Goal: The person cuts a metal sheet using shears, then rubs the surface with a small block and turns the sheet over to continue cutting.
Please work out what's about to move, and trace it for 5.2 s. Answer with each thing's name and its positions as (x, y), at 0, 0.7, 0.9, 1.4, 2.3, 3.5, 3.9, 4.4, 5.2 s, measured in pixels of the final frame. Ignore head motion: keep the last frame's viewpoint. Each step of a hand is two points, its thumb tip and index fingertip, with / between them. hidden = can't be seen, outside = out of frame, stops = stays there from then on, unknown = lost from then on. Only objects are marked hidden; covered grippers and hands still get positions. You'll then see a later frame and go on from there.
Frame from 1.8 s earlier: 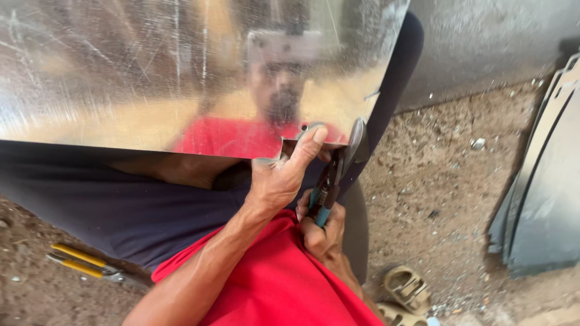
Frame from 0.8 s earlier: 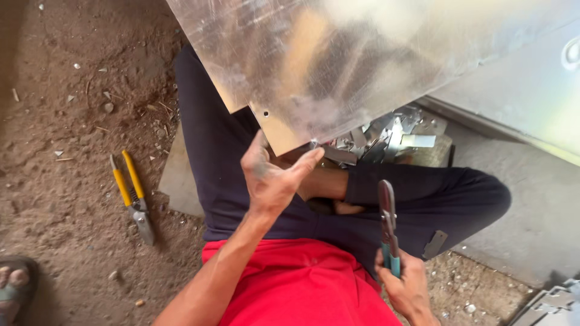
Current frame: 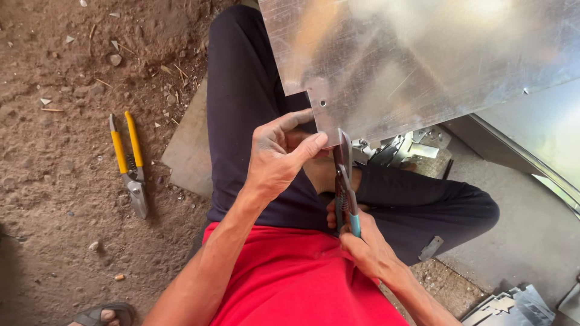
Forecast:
shiny metal sheet with notched corners: (399, 59) (487, 28) (502, 69) (569, 115) (548, 153) outside outside stops
large metal sheet with embossed ring: (544, 131) (544, 131) (544, 131) (544, 131) (544, 131) (544, 131) (544, 131) (557, 1) (479, 74)
teal-handled shears: (345, 186) (344, 235) (327, 259) (333, 247) stops
small dark notched metal block: (431, 247) (431, 247) (431, 247) (431, 247) (431, 247) (431, 247) (431, 247) (431, 247) (558, 189)
left hand: (322, 137)/(323, 111) (289, 71)/(302, 88) (443, 246)/(435, 248) outside (486, 163)/(472, 163) outside outside (547, 75)/(566, 49) (451, 192)/(504, 185)
right hand: (346, 237)/(331, 209) (365, 264)/(362, 248) (367, 255)/(368, 244) (426, 162)/(415, 168) (466, 269)/(456, 259) (551, 138)/(550, 139) outside (555, 137)/outside (537, 194)/(540, 189)

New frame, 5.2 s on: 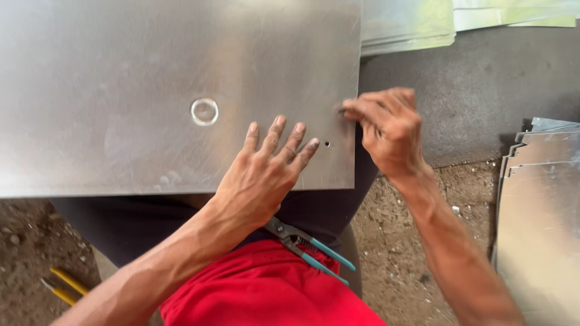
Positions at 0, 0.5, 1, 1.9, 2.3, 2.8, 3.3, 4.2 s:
large metal sheet with embossed ring: (177, 95) (174, 102) (209, 103) (207, 104) (209, 101) (211, 107) (218, 107) (180, 148)
teal-handled shears: (304, 245) (304, 245) (304, 245) (304, 245) (304, 245) (304, 245) (304, 245) (328, 211)
small dark notched metal block: (350, 111) (352, 146) (383, 202) (382, 168) (403, 178) (335, 192) (370, 185) (370, 185)
left hand: (281, 179)/(314, 140) (287, 180)/(316, 142) (285, 168)/(338, 122) (293, 168)/(337, 124) (294, 161)/(338, 121) (298, 163)/(339, 126) (364, 219)/(351, 212) (229, 241)/(233, 240)
right hand: (355, 118)/(351, 113) (364, 127)/(349, 129) (374, 203)/(377, 192) (375, 156)/(377, 157) (415, 162)/(411, 157) (323, 183)/(333, 176) (364, 242)/(369, 220) (373, 251)/(333, 220)

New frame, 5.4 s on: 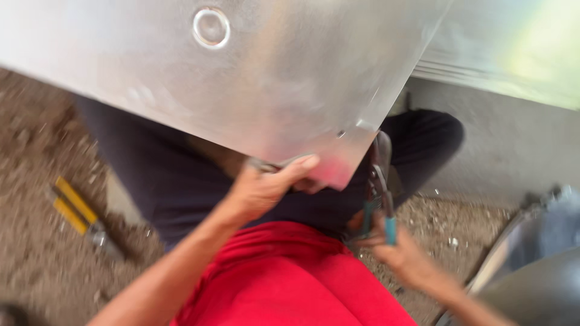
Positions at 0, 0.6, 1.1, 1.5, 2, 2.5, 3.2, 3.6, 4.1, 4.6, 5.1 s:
large metal sheet with embossed ring: (236, 72) (304, 89) (302, 87) (301, 75) (286, 68) (265, 53) (286, 12) (324, 19) (326, 32) (237, 65) (203, 69)
teal-handled shears: (381, 188) (400, 205) (393, 201) (402, 195) (393, 196) (378, 223) (432, 189) (439, 155) (439, 156) (365, 224) (264, 210)
left hand: (312, 160)/(315, 158) (386, 163)/(386, 157) (384, 167)/(383, 163) (382, 170)/(382, 172) (377, 175)/(377, 178) (401, 153)/(399, 143) (403, 125)/(401, 120) (440, 122)/(435, 118) (445, 122)/(437, 119) (279, 159)/(277, 134) (210, 187)/(206, 157)
right hand: (377, 251)/(356, 219) (361, 270)/(351, 217) (355, 253)/(345, 232) (358, 244)/(349, 212) (354, 222)/(348, 212) (348, 254)/(346, 249) (374, 228)/(366, 197) (375, 200)/(363, 185) (376, 199)/(369, 190) (368, 253)/(364, 253) (341, 241)/(314, 201)

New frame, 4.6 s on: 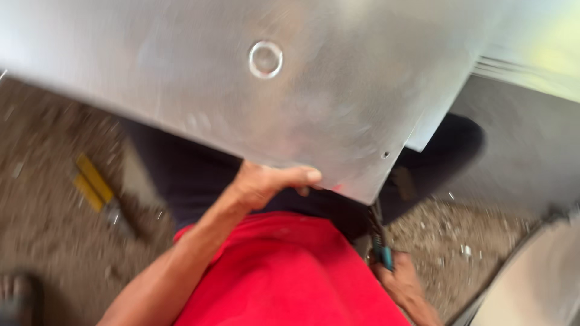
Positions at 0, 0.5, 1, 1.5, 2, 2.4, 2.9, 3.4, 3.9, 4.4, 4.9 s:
large metal sheet with embossed ring: (272, 81) (222, 89) (225, 85) (221, 83) (238, 89) (245, 89) (261, 72) (294, 91) (299, 79) (313, 74) (315, 74)
teal-handled shears: (380, 237) (328, 209) (324, 200) (316, 197) (367, 236) (366, 239) (380, 215) (382, 217) (381, 236) (387, 188) (400, 184)
left hand: (307, 170)/(306, 147) (241, 193)/(237, 165) (239, 192)/(238, 162) (239, 202)/(249, 174) (245, 188)/(248, 172) (271, 193)/(268, 175) (356, 164)/(359, 157) (389, 176)/(392, 169) (251, 126)/(256, 123) (345, 128)/(355, 133) (346, 129)/(350, 126)
right hand: (380, 266)/(376, 265) (359, 252)/(332, 211) (342, 240)/(347, 233) (341, 233)/(342, 229) (356, 263)/(358, 254) (352, 253)/(353, 244) (364, 271)/(350, 238) (362, 261)/(354, 247) (375, 272)/(371, 270) (393, 242)/(382, 215) (419, 228)/(420, 228)

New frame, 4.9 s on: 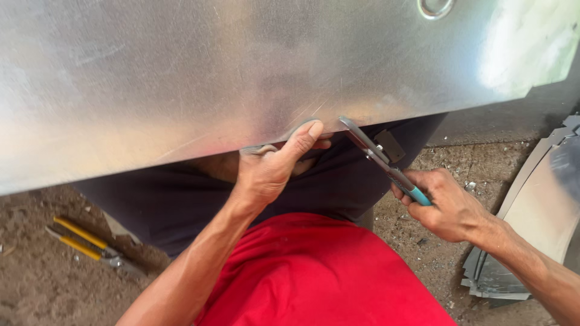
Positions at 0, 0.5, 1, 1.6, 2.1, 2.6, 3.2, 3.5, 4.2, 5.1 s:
large metal sheet with embossed ring: (263, 72) (225, 77) (208, 80) (222, 58) (216, 59) (181, 62) (48, 114) (72, 114) (95, 113) (127, 136)
teal-handled shears: (384, 163) (350, 165) (385, 146) (361, 184) (355, 181) (367, 181) (337, 184) (253, 184) (295, 145) (308, 166)
left hand: (312, 129)/(317, 122) (350, 120)/(352, 107) (349, 94)/(350, 92) (374, 118)/(378, 103) (372, 124)/(368, 115) (3, 169)/(21, 130) (223, 155)/(243, 139) (123, 164)/(143, 148) (154, 164)/(164, 149) (291, 144)/(293, 132)
right hand: (411, 206)/(412, 203) (317, 220)/(305, 202) (404, 178)/(410, 173) (352, 225)/(350, 216) (351, 223)/(347, 213) (360, 217)/(354, 210) (342, 219)/(334, 211) (301, 232)/(277, 205) (357, 171)/(355, 164) (285, 229)/(289, 230)

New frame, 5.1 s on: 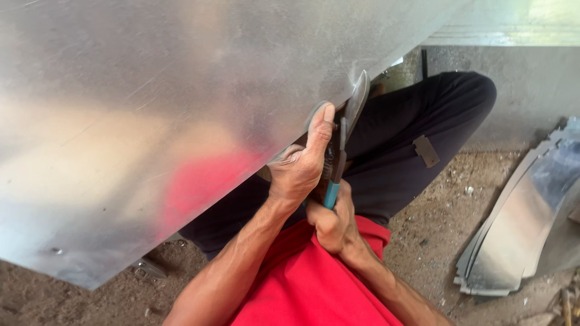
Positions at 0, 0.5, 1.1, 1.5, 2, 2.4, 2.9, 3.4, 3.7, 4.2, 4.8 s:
large metal sheet with embossed ring: (177, 104) (158, 82) (151, 19) (142, 11) (133, 33) (230, 25) (225, 33) (222, 25) (229, 36) (225, 21) (279, 23)
teal-handled shears: (343, 145) (390, 170) (359, 203) stops
small dark notched metal block: (426, 151) (426, 151) (426, 151) (426, 151) (398, 118) (405, 126) (407, 104) (409, 79) (397, 78) (410, 132) (421, 178)
left hand: (328, 123)/(329, 113) (334, 80)/(336, 81) outside outside (98, 179)/(113, 175) (298, 135)/(309, 152) (314, 134)/(316, 129) (315, 128)/(319, 130) (316, 129)/(321, 136) (321, 128)/(322, 129) (352, 111)/(351, 138)
right hand: (315, 208)/(317, 210) (401, 204)/(402, 205) (314, 72)/(311, 73) (289, 126)/(289, 148) (389, 105)/(388, 99) (408, 139)/(420, 124) (396, 100)/(403, 85) (425, 89)/(415, 72) (397, 80)/(404, 70) (385, 128)/(371, 131) (431, 183)/(437, 175)

